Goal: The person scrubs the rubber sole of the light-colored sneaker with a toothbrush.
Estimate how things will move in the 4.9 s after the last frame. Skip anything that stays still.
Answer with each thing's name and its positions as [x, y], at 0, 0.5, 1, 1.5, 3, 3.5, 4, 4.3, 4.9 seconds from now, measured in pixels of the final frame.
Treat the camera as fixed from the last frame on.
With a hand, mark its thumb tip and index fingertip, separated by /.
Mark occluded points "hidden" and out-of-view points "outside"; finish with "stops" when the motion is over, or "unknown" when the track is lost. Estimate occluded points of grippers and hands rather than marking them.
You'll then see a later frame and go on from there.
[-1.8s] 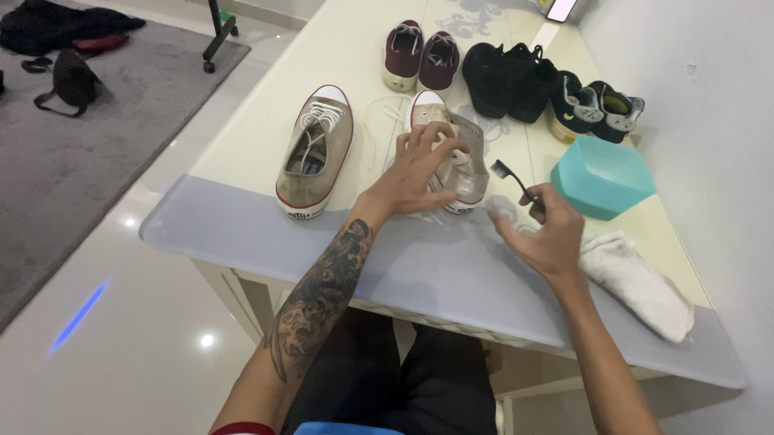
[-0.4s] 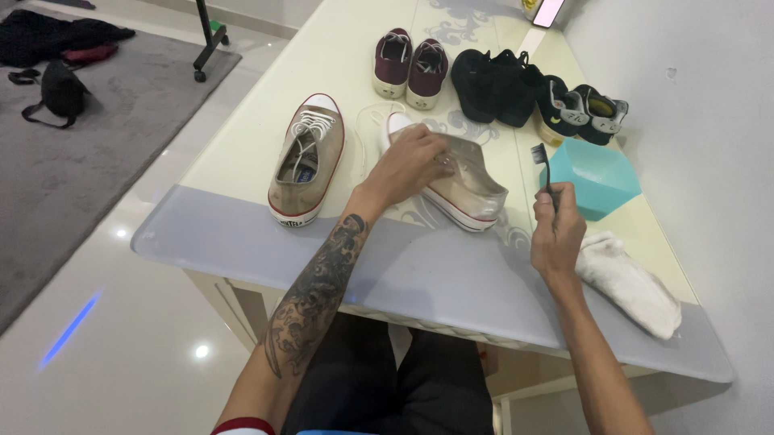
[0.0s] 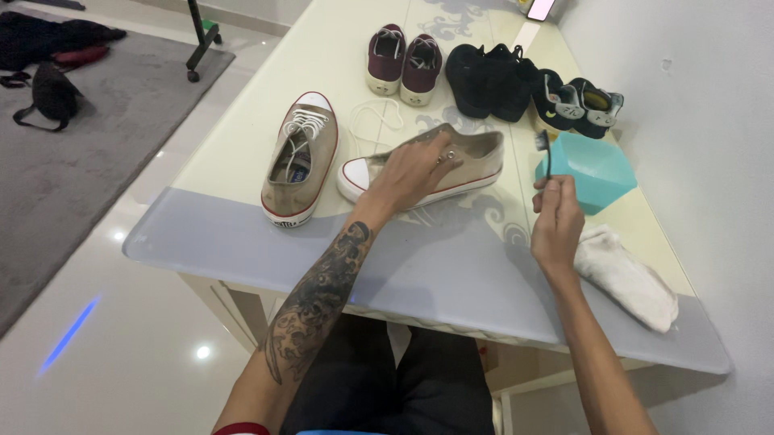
black toothbrush: [549, 164] [531, 168] [531, 166] [517, 179] [502, 180] [514, 179] [505, 180] [503, 180] [502, 185]
left hand: [456, 164]/[450, 148] [446, 167]/[438, 159] [439, 150]/[428, 162] [436, 152]/[422, 167] [433, 145]/[425, 159] [433, 141]/[425, 157] [435, 146]/[424, 163] stops
right hand: [556, 184]/[539, 188] [535, 183]/[527, 183] [531, 183]/[530, 178] [517, 185]/[511, 186] [504, 183]/[500, 183] [516, 187]/[513, 186] [508, 187]/[508, 185] [507, 188]/[504, 187] [504, 192]/[501, 192]

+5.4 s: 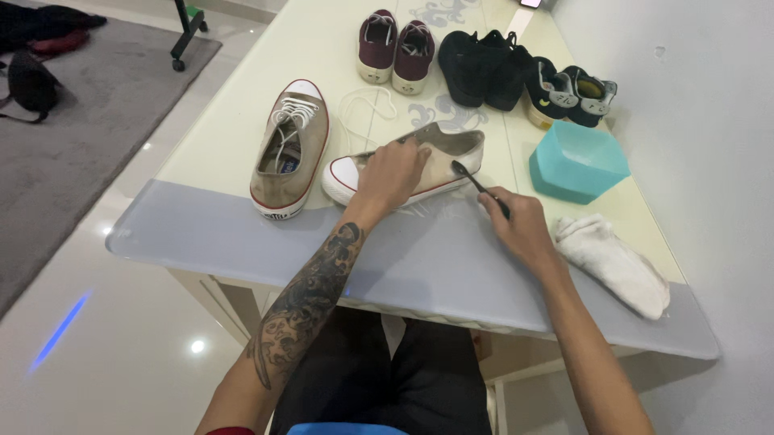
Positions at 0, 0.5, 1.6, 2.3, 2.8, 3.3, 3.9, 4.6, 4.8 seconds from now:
black toothbrush: [481, 187] [471, 185] [477, 174] [591, 166] [600, 157] [601, 167] [472, 182] stops
right hand: [483, 194]/[482, 198] [474, 189]/[472, 191] [479, 182]/[477, 186] [610, 171]/[583, 169] [616, 168]/[607, 160] [615, 180]/[606, 173] [480, 189]/[475, 188] stops

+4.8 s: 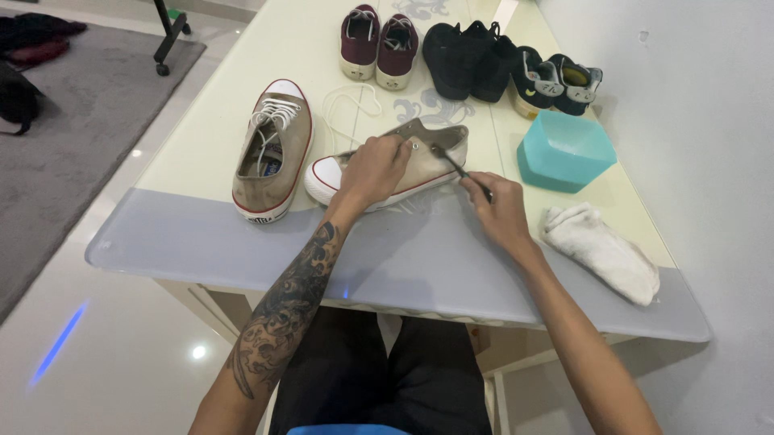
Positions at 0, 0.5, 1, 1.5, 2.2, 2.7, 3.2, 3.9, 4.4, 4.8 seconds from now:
black toothbrush: [462, 172] [452, 178] [452, 183] [452, 185] [459, 174] [441, 173] [433, 169] [435, 172] [446, 184] [459, 179]
right hand: [467, 178]/[463, 179] [457, 181]/[450, 183] [456, 190]/[451, 191] [456, 188]/[452, 193] [465, 183]/[462, 184] [449, 182]/[444, 187] [440, 178]/[433, 183] [436, 180]/[430, 189] [451, 194]/[446, 199] [465, 186]/[462, 187]

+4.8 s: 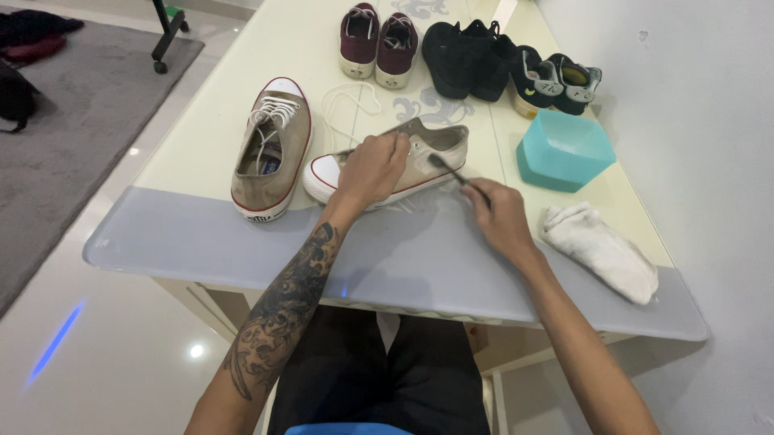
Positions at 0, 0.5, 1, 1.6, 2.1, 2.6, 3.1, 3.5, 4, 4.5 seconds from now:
black toothbrush: [460, 178] [449, 181] [439, 190] [443, 178] [454, 183] [453, 183] [454, 180] [462, 176] [468, 174] [478, 170]
right hand: [465, 184]/[462, 186] [459, 183]/[454, 184] [449, 191]/[441, 189] [454, 184]/[451, 182] [465, 187]/[460, 186] [465, 184]/[461, 180] [466, 184]/[459, 179] [474, 178]/[467, 173] [475, 177]/[470, 177] [486, 173]/[483, 172]

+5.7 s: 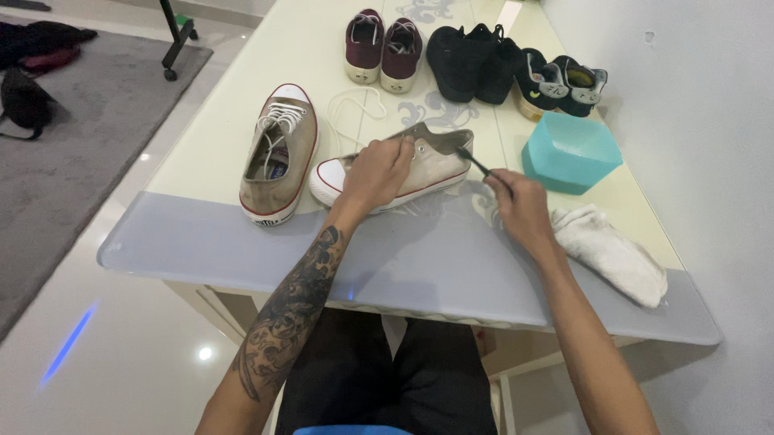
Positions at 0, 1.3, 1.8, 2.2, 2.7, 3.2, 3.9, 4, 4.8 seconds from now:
black toothbrush: [485, 170] [494, 165] [483, 171] [457, 188] [447, 189] [451, 179] [449, 189] [464, 172] [448, 170]
left hand: [408, 137]/[402, 171] [411, 138]/[404, 170] [408, 137]/[402, 170] [409, 138]/[402, 171] [408, 136]/[404, 169] [406, 135]/[403, 170] [410, 130]/[403, 168] [409, 132]/[402, 171] [409, 124]/[412, 147]
right hand: [489, 176]/[484, 178] [501, 170]/[494, 172] [489, 179]/[482, 181] [464, 193]/[458, 193] [456, 194]/[447, 193] [462, 186]/[455, 183] [461, 193]/[455, 191] [473, 180]/[469, 177] [454, 178]/[448, 179]

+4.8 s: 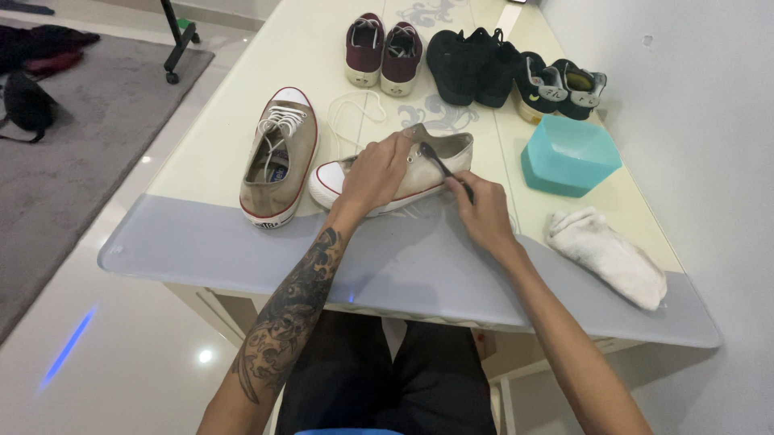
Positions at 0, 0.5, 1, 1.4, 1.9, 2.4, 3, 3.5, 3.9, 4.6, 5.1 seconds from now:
black toothbrush: [447, 173] [459, 168] [575, 147] [584, 142] [586, 160] [443, 168] [445, 170] [442, 173] [442, 173] [442, 171] [430, 177]
left hand: [408, 127]/[411, 149] [408, 134]/[413, 149] [410, 137]/[402, 166] [410, 134]/[399, 166] [410, 133]/[395, 166] [395, 124]/[389, 176] [398, 119]/[394, 177] [394, 117]/[395, 175] stops
right hand: [454, 180]/[448, 181] [464, 175]/[460, 181] [609, 156]/[580, 159] [601, 149]/[591, 148] [602, 171]/[596, 170] [452, 175]/[450, 173] [456, 178]/[449, 183] [448, 177]/[446, 184] [447, 182]/[441, 189] [448, 179]/[443, 186] [438, 184]/[433, 186]

